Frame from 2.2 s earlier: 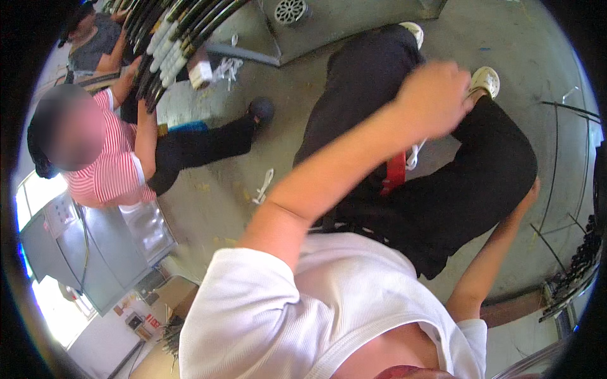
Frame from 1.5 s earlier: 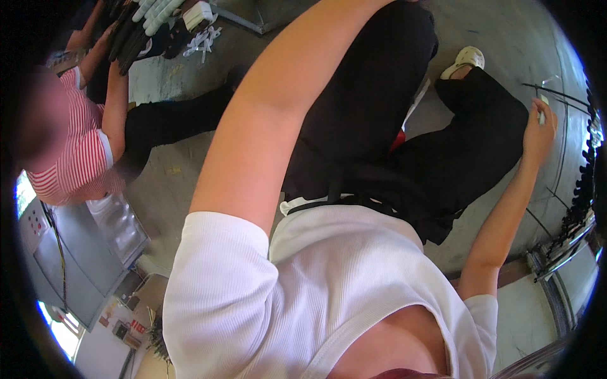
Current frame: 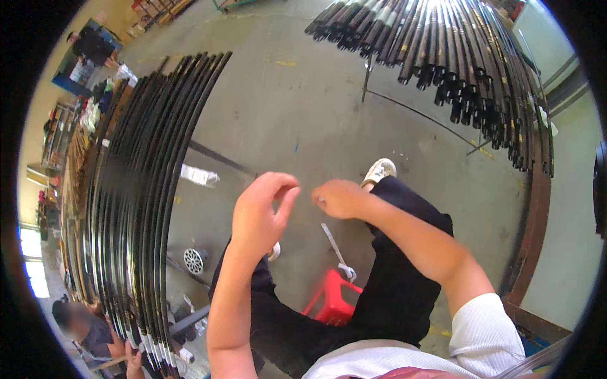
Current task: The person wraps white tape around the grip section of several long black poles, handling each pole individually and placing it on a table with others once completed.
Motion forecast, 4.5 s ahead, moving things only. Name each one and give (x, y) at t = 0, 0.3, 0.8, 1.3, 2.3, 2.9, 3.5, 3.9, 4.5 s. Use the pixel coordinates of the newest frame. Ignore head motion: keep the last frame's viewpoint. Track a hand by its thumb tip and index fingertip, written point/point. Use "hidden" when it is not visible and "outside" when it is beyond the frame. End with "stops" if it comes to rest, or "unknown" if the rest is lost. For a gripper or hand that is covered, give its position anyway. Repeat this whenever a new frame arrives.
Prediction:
white tape roll: hidden (361, 191) (347, 196) (334, 201) (312, 189) (250, 214) (259, 217) (267, 209) (274, 208)
long black pole with gold markings: hidden hidden hidden (460, 22) (228, 139) (205, 177) (213, 184) (218, 182) (262, 182)
left hand: (300, 187)/(299, 183) (419, 77)/(409, 65) (485, 72)/(468, 56) (472, 48)/(462, 49) (256, 195)/(249, 164) (256, 227)/(231, 202) (256, 227)/(245, 223) (255, 229)/(240, 216) (274, 238)/(239, 213)
right hand: (325, 204)/(320, 203) (328, 205)/(324, 202) (287, 202)/(286, 201) (288, 215)/(287, 213) (312, 184)/(299, 165) (265, 231)/(248, 186) (288, 239)/(249, 204) (278, 222)/(279, 214) (259, 210)/(274, 213)

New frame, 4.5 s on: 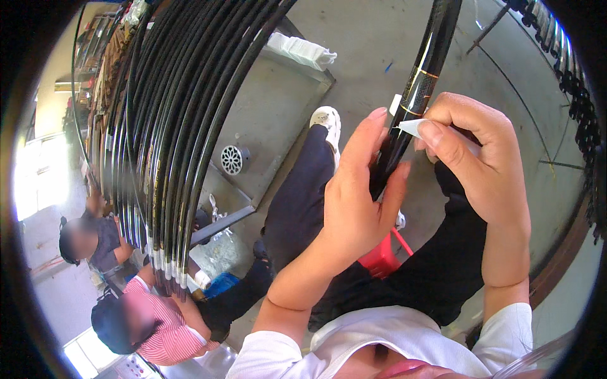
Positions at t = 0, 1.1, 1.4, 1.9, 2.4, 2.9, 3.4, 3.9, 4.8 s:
white tape roll: (446, 133) (461, 146) (465, 147) (465, 147) (460, 135) (493, 144) (498, 144) (493, 149) (478, 160)
long black pole with gold markings: (420, 87) (429, 94) (429, 96) (429, 96) (409, 103) (384, 101) (388, 102) stops
left hand: (399, 168)/(374, 116) (407, 177)/(406, 127) (408, 179)/(405, 127) (409, 180)/(406, 128) (414, 189)/(379, 134) (397, 169)/(369, 149) (395, 170)/(384, 150) (405, 180)/(392, 153) (404, 168)/(369, 149)
right hand: (427, 126)/(434, 138) (432, 135)/(441, 150) (432, 137)/(441, 149) (433, 139)/(441, 149) (439, 131)/(449, 141) (466, 137)/(484, 154) (465, 137)/(482, 152) (454, 140)/(472, 153) (461, 165)/(476, 168)

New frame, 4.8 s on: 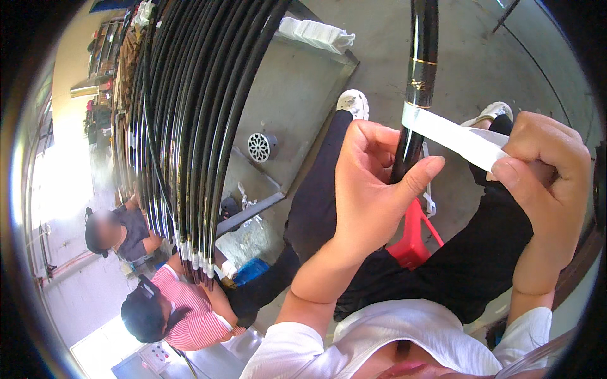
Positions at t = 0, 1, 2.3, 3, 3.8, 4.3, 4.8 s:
white tape roll: (517, 156) (517, 144) (446, 112) (427, 100) (425, 103) (419, 102) (420, 96)
long black pole with gold markings: (419, 90) (435, 98) hidden (484, 31) (492, 41) (469, 33) (475, 9)
left hand: (436, 160)/(398, 138) (450, 193)/(419, 144) (466, 174)/(450, 148) (436, 159)/(431, 139) (434, 179)/(439, 164) (421, 171)/(435, 158) (457, 177)/(432, 127)
right hand: (499, 162)/(514, 165) (478, 138)/(495, 149) (494, 111)/(471, 103) (464, 102)/(444, 85) (468, 112)/(449, 89) (459, 106)/(442, 84) (456, 102)/(445, 86)

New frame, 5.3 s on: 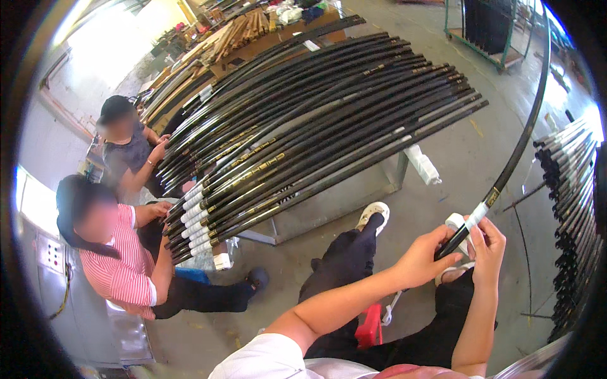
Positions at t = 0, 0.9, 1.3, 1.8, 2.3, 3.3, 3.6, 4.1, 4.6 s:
white tape roll: (456, 224) (447, 214) (448, 213) (452, 229) (454, 220) (456, 215) (452, 215) stops
long black pole with gold markings: (510, 169) (502, 129) (508, 149) (492, 194) (496, 201) (486, 199) (478, 196) (479, 205) (478, 207)
left hand: (459, 256)/(453, 242) (455, 243)/(450, 229) (449, 247)/(433, 228) (446, 261)/(439, 246) (446, 255)/(443, 246) (445, 251)/(438, 239) (448, 249)/(442, 242) (449, 247)/(443, 247) (446, 250)/(444, 242)
right hand: (473, 226)/(468, 222) (466, 213)/(462, 215) (461, 220)/(461, 217) (467, 235)/(465, 222) (465, 234)/(463, 223) stops

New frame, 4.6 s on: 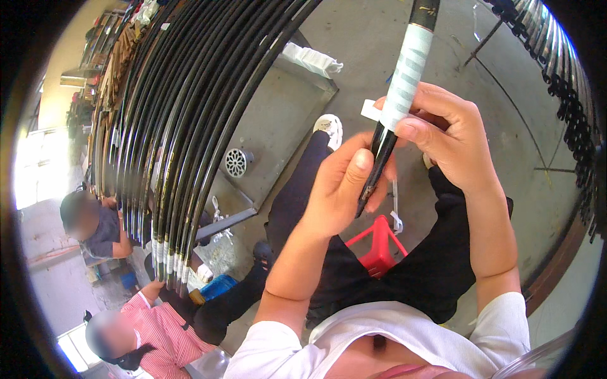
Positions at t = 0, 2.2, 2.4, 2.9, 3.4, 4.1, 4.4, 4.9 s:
white tape roll: (373, 111) hidden (457, 135) (468, 141) (472, 145) (485, 147) (470, 142) (460, 134)
long black pole with gold markings: (408, 74) (451, 59) (521, 2) hidden hidden hidden hidden hidden
left hand: (382, 162)/(385, 144) (385, 131)/(424, 135) (471, 81)/(463, 57) (518, 15)/outside (525, 11)/outside unknown
right hand: (398, 125)/(392, 116) (420, 96)/(410, 102) (414, 130)/(413, 127) (434, 125)/(433, 126) (443, 128)/(442, 127) (452, 97)/(445, 85) (434, 112)/(430, 109) (455, 95)/(440, 84)

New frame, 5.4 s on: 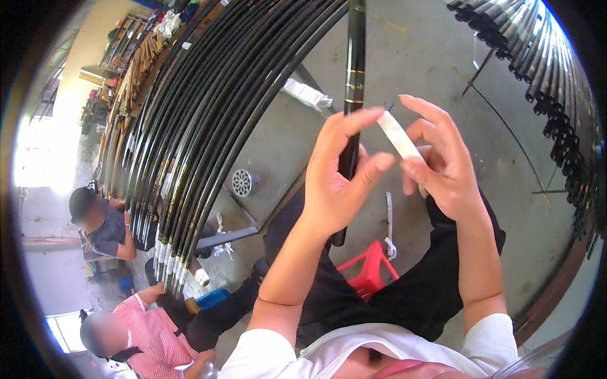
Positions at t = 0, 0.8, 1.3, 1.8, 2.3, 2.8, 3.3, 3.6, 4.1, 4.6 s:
white tape roll: (402, 144) (369, 142) (408, 153) (419, 158) (422, 158) (425, 159) (424, 159) (425, 158) (442, 161) (439, 164)
long black pole with gold markings: (354, 95) (331, 119) (378, 114) (389, 116) (393, 119) (395, 120) (394, 120) (391, 129) (376, 128) (369, 133)
left hand: (393, 158)/(371, 112) (347, 167)/(321, 132) (375, 175)/(367, 149) (377, 170)/(376, 141) (379, 173)/(378, 141) (380, 174)/(381, 144) (379, 175)/(381, 145) (384, 185)/(368, 149) (385, 190)/(356, 162) (379, 193)/(358, 165)
right hand: (412, 163)/(408, 103) (383, 151)/(383, 153) (382, 149)/(392, 150) (388, 149)/(398, 156) (395, 153)/(406, 159) (396, 153)/(407, 161) (394, 153)/(405, 161) (396, 152)/(406, 158) (415, 157)/(429, 164) (408, 160)/(424, 167)

